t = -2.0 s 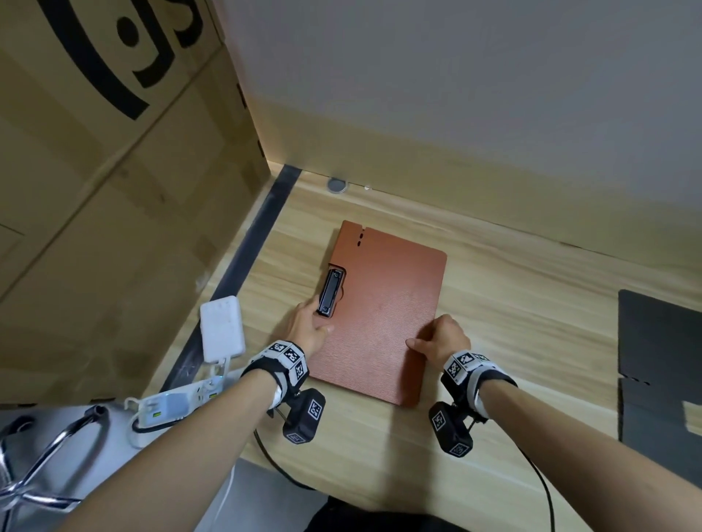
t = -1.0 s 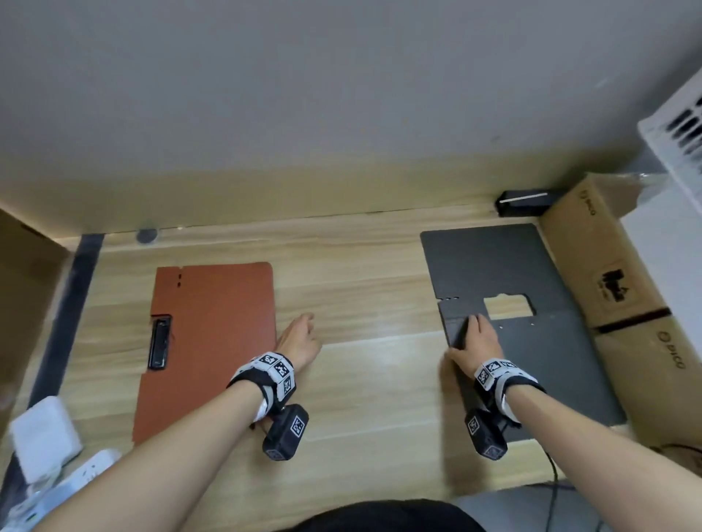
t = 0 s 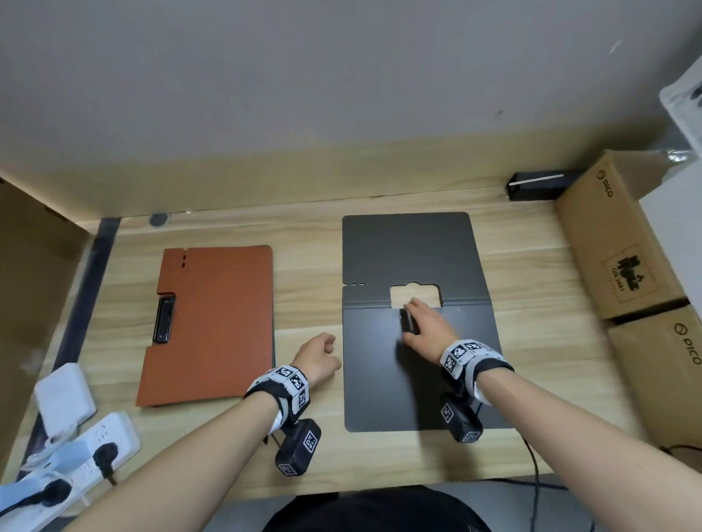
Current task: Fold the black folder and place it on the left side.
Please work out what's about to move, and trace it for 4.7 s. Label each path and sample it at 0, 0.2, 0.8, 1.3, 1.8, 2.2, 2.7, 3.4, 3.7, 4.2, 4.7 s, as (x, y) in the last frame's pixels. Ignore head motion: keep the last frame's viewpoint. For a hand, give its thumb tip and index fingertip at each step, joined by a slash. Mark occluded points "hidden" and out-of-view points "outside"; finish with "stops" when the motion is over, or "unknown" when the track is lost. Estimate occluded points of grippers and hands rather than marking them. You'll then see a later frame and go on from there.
black clip folder: (419, 313) (429, 315) (419, 301) (384, 297) (355, 265) (329, 253) (357, 327) (367, 319) (368, 318) (366, 328) (352, 338)
left hand: (334, 363)/(333, 342) (364, 361)/(352, 343) (364, 336)/(347, 323) (305, 243)/(325, 209) (285, 194)/(301, 193) (272, 188)/(272, 181) (292, 272)/(290, 262) (283, 299)/(282, 278) (282, 318)/(283, 299) (285, 318)/(286, 302) (264, 327)/(257, 310)
right hand: (401, 336)/(405, 303) (423, 349)/(431, 312) (349, 280)/(391, 250) (345, 259)/(367, 229) (340, 238)/(363, 192) (406, 210)/(391, 213) (417, 238)/(391, 226) (401, 259)/(391, 249) (396, 272)/(388, 254) (408, 323)/(403, 289) (397, 362)/(398, 323)

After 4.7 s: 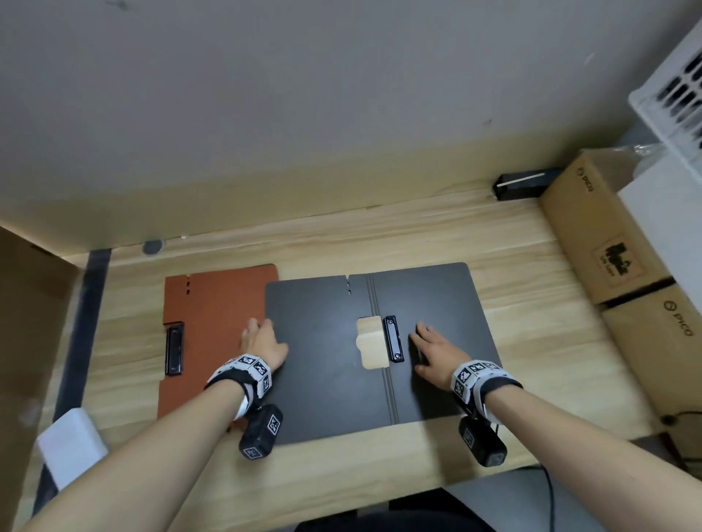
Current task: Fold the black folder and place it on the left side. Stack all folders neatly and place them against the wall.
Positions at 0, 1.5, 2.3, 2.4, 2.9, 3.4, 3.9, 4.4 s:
brown clip folder: (216, 335) (216, 335) (216, 335) (216, 335) (216, 335) (249, 296) (290, 249) (339, 192)
black clip folder: (378, 347) (451, 332) (400, 343) (382, 331) (254, 329) (245, 341) (318, 342) (365, 270)
left hand: (281, 347)/(271, 329) (429, 323)/(426, 319) (355, 352)/(354, 356) (336, 343)/(331, 346) (203, 349)/(191, 342) (210, 368)/(178, 358) (282, 360)/(274, 353) (329, 270)/(306, 256)
right hand: (417, 365)/(412, 326) (499, 317)/(493, 312) (446, 343)/(444, 339) (430, 332)/(426, 326) (297, 335)/(301, 330) (278, 347)/(287, 343) (346, 340)/(343, 325) (402, 275)/(404, 261)

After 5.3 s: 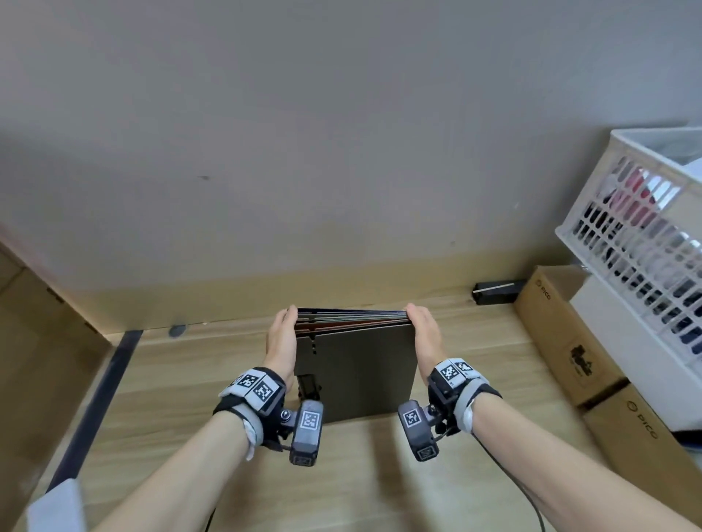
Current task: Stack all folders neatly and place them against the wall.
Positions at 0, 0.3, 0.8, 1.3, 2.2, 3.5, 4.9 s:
black clip folder: (358, 371) (358, 372) (361, 377) (362, 371) (359, 368) (179, 387) (172, 374)
left hand: (295, 305)/(295, 304) (291, 310)/(306, 303) (289, 324)/(304, 310) (306, 310)/(305, 301) (320, 393)/(312, 358) (137, 381)/(125, 381) (129, 368)/(127, 370)
right hand: (409, 306)/(400, 312) (410, 310)/(405, 303) (406, 306)/(404, 316) (395, 308)/(400, 313) (390, 379)/(394, 358) (206, 397)/(224, 380) (189, 380)/(215, 368)

